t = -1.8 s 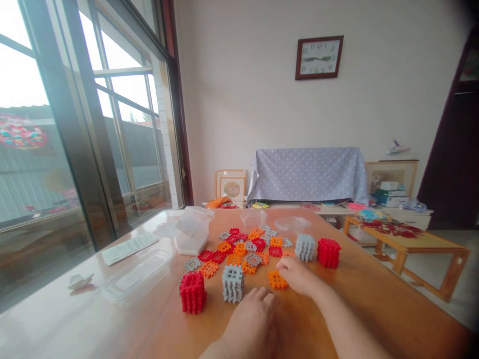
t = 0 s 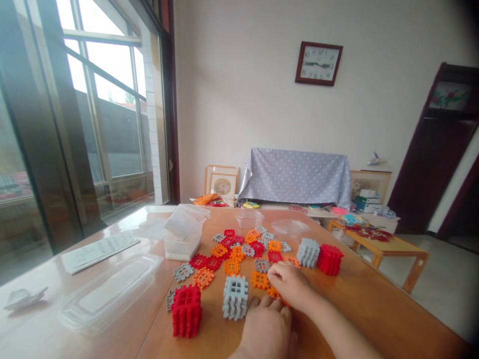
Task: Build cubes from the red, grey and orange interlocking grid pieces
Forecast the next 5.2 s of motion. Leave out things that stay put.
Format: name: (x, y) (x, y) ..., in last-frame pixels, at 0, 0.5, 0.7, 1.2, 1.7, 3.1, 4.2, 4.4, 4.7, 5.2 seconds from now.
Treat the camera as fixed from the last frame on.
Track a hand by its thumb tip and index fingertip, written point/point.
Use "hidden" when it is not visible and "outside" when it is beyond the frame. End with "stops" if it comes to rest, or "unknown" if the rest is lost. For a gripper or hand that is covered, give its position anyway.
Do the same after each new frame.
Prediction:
orange grid piece: (260, 280) (257, 276) (257, 274) (267, 271) (279, 295) (278, 301) (278, 301) (278, 301) (278, 301) hidden
light orange grid piece: (292, 261) (292, 261) (292, 261) (292, 261) (292, 261) (292, 261) (284, 277) (286, 277) (288, 279) (279, 299)
left hand: (297, 337)/(290, 322) (293, 336)/(288, 323) (294, 339)/(288, 324) (298, 339)/(291, 319) outside/(305, 357) outside outside outside outside outside
right hand: (272, 276)/(271, 281) (257, 282)/(264, 277) (250, 283)/(262, 274) (264, 276)/(271, 267) (280, 293)/(282, 280) (293, 299)/(281, 279) (292, 280)/(290, 265) (296, 289)/(287, 264) (295, 291)/(287, 269) (291, 319)/(278, 285)

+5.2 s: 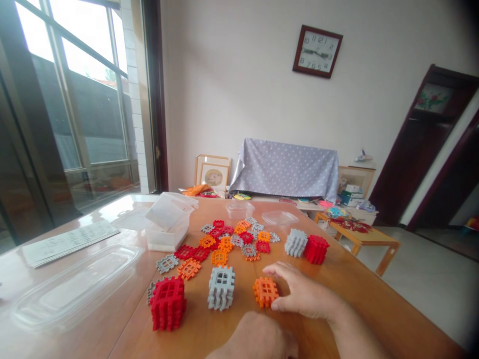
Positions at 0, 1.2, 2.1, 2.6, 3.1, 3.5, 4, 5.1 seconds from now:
light orange grid piece: (266, 289) (276, 279) (275, 279) (272, 282) stops
orange grid piece: (219, 258) (219, 258) (219, 258) (219, 258) (219, 258) (229, 261) (232, 264) (235, 255)
left hand: outside (272, 300)/(261, 269) (272, 291)/(261, 270) (278, 305)/(270, 270) (278, 311)/(276, 276) (277, 311)/(274, 276) (279, 312)/(275, 276) (279, 314)/(279, 278)
right hand: (277, 308)/(265, 276) (286, 294)/(275, 266) (289, 291)/(278, 269) (266, 266)/(253, 260) (229, 271)/(235, 270) (236, 270)/(237, 262) (239, 275)/(237, 263) (235, 266)/(237, 251)

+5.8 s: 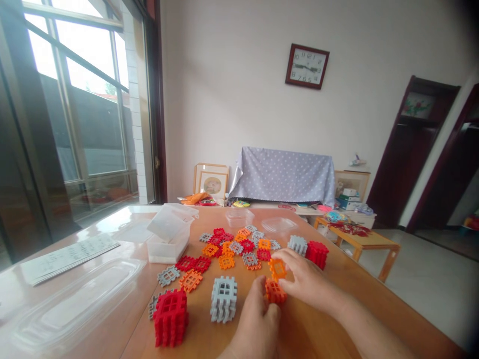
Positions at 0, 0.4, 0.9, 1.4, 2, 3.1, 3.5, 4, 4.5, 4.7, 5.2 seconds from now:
orange grid piece: (278, 268) (278, 291) (282, 288) (283, 304) (284, 298) (276, 287) stops
orange grid piece: (227, 261) (227, 261) (227, 261) (227, 261) (227, 261) (227, 261) (227, 261) (222, 260) (247, 256) (263, 266) (276, 287)
left hand: (280, 304)/(272, 279) (276, 284)/(275, 289) (279, 286)/(275, 290) (278, 283)/(275, 289) (279, 291)/(274, 285) (275, 308)/(267, 278) (273, 311)/(272, 279) (272, 313)/(272, 282) (277, 300)/(271, 283) (273, 290)/(267, 279) (272, 285)/(272, 284)
right hand: (287, 280)/(272, 262) (294, 304)/(273, 277) (300, 293)/(284, 269) (298, 325)/(275, 291) (294, 311)/(277, 286) (277, 279)/(267, 265) (237, 266)/(237, 265) (221, 267)/(229, 264) (258, 251)/(254, 256) (274, 263)/(272, 265) (290, 299)/(277, 266)

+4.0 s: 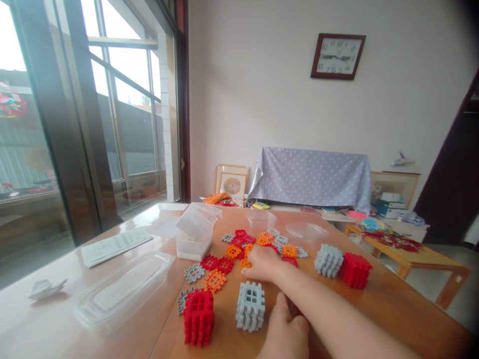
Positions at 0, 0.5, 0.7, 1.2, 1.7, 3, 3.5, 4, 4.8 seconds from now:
orange grid piece: (246, 262) (274, 262) (294, 276) (312, 302) (318, 293) (308, 304) (308, 301) (303, 304) (303, 304)
left hand: (307, 331)/(303, 294) (312, 317)/(303, 295) (307, 305)/(297, 290) (307, 299)/(305, 297) (296, 305)/(290, 288) (308, 320)/(299, 291) (308, 324)/(302, 292) (306, 326)/(302, 293) (312, 329)/(307, 293)
right hand: (245, 270)/(252, 267) (286, 257)/(281, 262) (306, 273)/(303, 275) (329, 319)/(309, 277) (330, 308)/(317, 280) (319, 321)/(307, 290) (316, 321)/(304, 287) (284, 273)/(275, 262) (238, 258)/(233, 262)

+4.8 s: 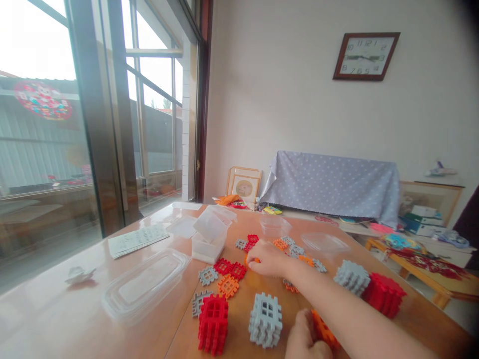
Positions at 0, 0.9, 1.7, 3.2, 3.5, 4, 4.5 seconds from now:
orange grid piece: (253, 260) (254, 261) (272, 256) (337, 317) (339, 313) (334, 321) (333, 324)
red grid piece: (237, 270) (247, 271) stops
left hand: (337, 358)/(329, 314) outside/(331, 318) outside/(318, 314) (335, 322)/(323, 328) (345, 329)/(334, 336) outside outside
right hand: (253, 265)/(247, 268) (259, 269)/(258, 264) (279, 258)/(277, 259) (345, 342)/(322, 294) (351, 333)/(325, 288) (353, 345)/(320, 301) (343, 354)/(317, 305)

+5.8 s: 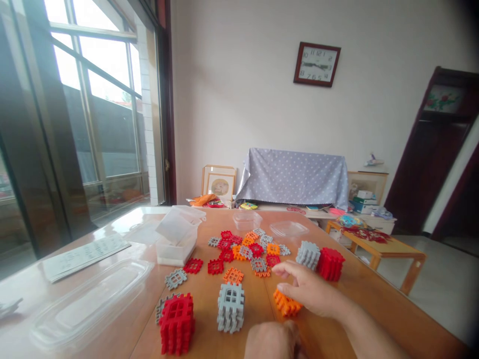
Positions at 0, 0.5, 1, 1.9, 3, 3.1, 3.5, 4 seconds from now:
light orange grid piece: (234, 276) (231, 276) (235, 264) (260, 263) (294, 291) (298, 285) (291, 294) (292, 295)
right hand: (282, 288)/(273, 273) (241, 282)/(247, 279) (242, 272)/(239, 273) (269, 270)/(259, 249) (301, 305)/(287, 270) (306, 302)/(290, 270) (306, 310)/(285, 273) (302, 313)/(287, 284)

